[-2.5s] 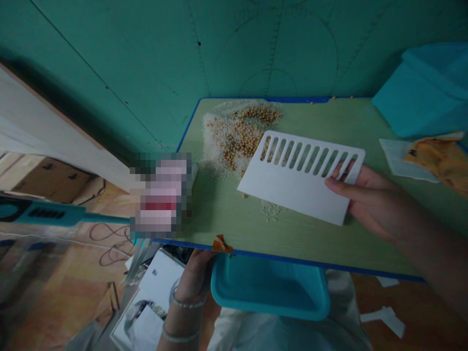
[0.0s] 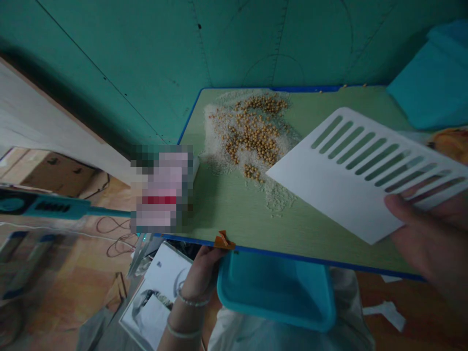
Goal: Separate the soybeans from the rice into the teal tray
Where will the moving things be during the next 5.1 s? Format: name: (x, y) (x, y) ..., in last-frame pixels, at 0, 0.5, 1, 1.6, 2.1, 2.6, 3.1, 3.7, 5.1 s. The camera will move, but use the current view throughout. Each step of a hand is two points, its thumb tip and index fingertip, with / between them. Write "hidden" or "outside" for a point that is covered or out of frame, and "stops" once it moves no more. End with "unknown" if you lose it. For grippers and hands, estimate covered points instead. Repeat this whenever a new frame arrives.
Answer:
white slotted plastic scraper: (366, 172) (360, 198) (349, 192) (350, 156) (329, 142) (317, 141) (317, 151) (313, 166) (298, 185)
shallow teal plastic tray: (276, 289) (276, 285) (275, 284) (279, 286) (282, 287) (281, 286) (286, 285) (288, 285) (284, 282)
left hand: (230, 248)/(229, 236) (228, 245)/(226, 234) (230, 244)/(229, 231) (228, 244)/(228, 229) (228, 243)/(228, 229) (226, 241)/(225, 230) (230, 241)/(229, 230) (230, 236)/(228, 229) (224, 237)/(223, 226)
right hand: (374, 188)/(387, 167) (371, 228)/(385, 228) (359, 211)/(367, 215) (357, 170)/(364, 162) (342, 153)/(347, 142) (333, 152)/(337, 147) (332, 163)/(337, 156) (336, 175)/(339, 173) (323, 193)/(319, 187)

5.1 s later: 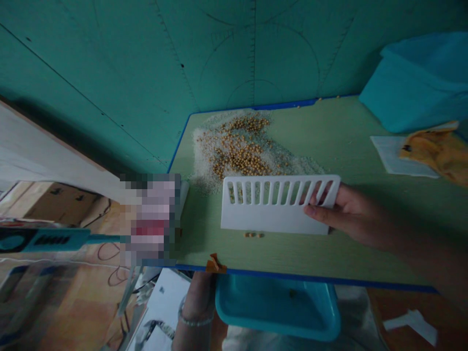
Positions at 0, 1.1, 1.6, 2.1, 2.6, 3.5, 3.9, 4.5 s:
white slotted plastic scraper: (279, 204) (281, 240) (292, 160) (286, 162) (278, 173) (271, 184) (265, 190) (261, 210)
shallow teal plastic tray: (278, 305) (288, 312) (281, 310) (280, 309) (277, 307) stops
left hand: (216, 261)/(215, 248) (230, 260)/(227, 252) (221, 260)/(221, 248) (217, 257)/(219, 245) (217, 260)/(219, 253) (214, 259)/(217, 253) (212, 259)/(214, 244) (211, 257)/(215, 244)
right hand: (301, 210)/(299, 204) (313, 253)/(286, 235) (314, 181)/(314, 170) (312, 175)/(308, 162) (305, 181)/(301, 173) (299, 188)/(291, 179) (296, 195)/(288, 185) (295, 211)/(283, 202)

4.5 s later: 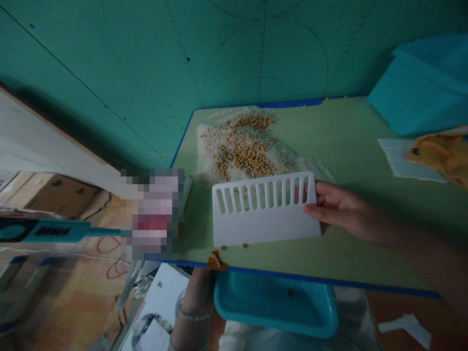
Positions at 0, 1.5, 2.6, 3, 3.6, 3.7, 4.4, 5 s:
white slotted plastic scraper: (265, 209) (282, 184) (278, 195) (280, 223) (295, 165) (296, 162) (285, 173) (279, 184)
left hand: (212, 254)/(216, 241) (220, 259)/(219, 249) (216, 258)/(217, 248) (217, 259)/(220, 247) (222, 260)/(219, 247) (223, 261)/(218, 246) (220, 259)/(218, 250) (218, 258)/(217, 250)
right hand: (300, 210)/(288, 201) (311, 189)/(305, 181) (308, 196)/(299, 188) (313, 217)/(302, 213) (324, 179)/(320, 164) (322, 175)/(321, 162) (313, 182)/(309, 169) (309, 189)/(304, 177)

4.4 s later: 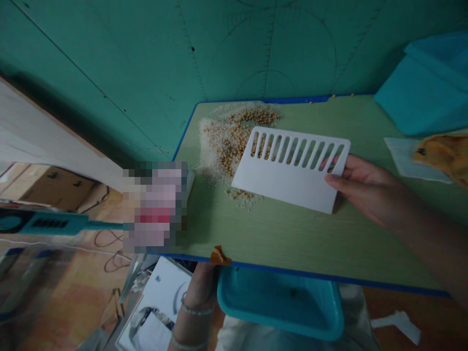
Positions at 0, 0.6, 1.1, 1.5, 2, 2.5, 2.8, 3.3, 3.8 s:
white slotted plastic scraper: (292, 169) (286, 180) (284, 184) (283, 187) (270, 181) (262, 192) (264, 194) (267, 208) (279, 216)
shallow teal plastic tray: (280, 302) (279, 301) (279, 300) (277, 300) (267, 302) (264, 303) (263, 303) (265, 303) (271, 307)
left hand: (223, 255)/(220, 246) (221, 253)/(220, 246) (220, 251)/(220, 237) (220, 252)/(220, 239) (213, 256)/(214, 243) (212, 258)/(210, 247) (212, 260)/(213, 248) (213, 259)/(213, 243) (218, 260)/(219, 245)
right hand: (321, 178)/(317, 166) (317, 185)/(311, 173) (318, 188)/(312, 179) (318, 190)/(310, 182) (299, 189)/(293, 176) (292, 194)/(287, 185) (294, 196)/(287, 187) (298, 202)/(287, 194) (312, 211)/(297, 203)

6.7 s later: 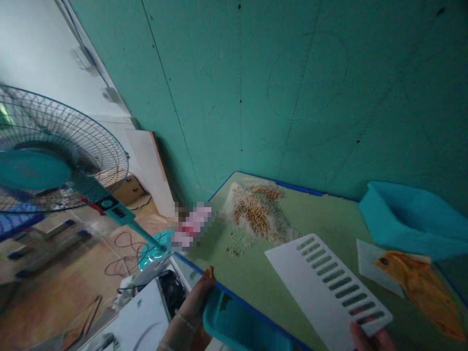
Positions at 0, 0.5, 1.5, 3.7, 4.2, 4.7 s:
white slotted plastic scraper: hidden (309, 265) (263, 244) (278, 261) (334, 247) (317, 231)
shallow teal plastic tray: hidden (227, 312) (218, 301) hidden hidden (258, 336)

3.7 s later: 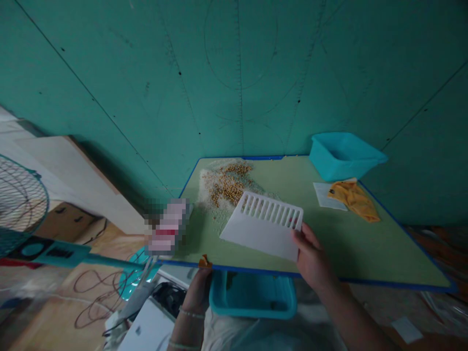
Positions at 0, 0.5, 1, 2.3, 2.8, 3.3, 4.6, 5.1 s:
white slotted plastic scraper: (264, 224) (302, 195) (287, 187) (278, 188) (276, 194) (274, 193) (269, 202) (268, 203)
right hand: (292, 229)/(285, 218) (321, 201)/(320, 193) (302, 191)/(306, 187) (293, 190)/(295, 186) (292, 195)/(293, 190) (290, 194)/(291, 191) (288, 201)/(287, 197) (285, 203)/(284, 199)

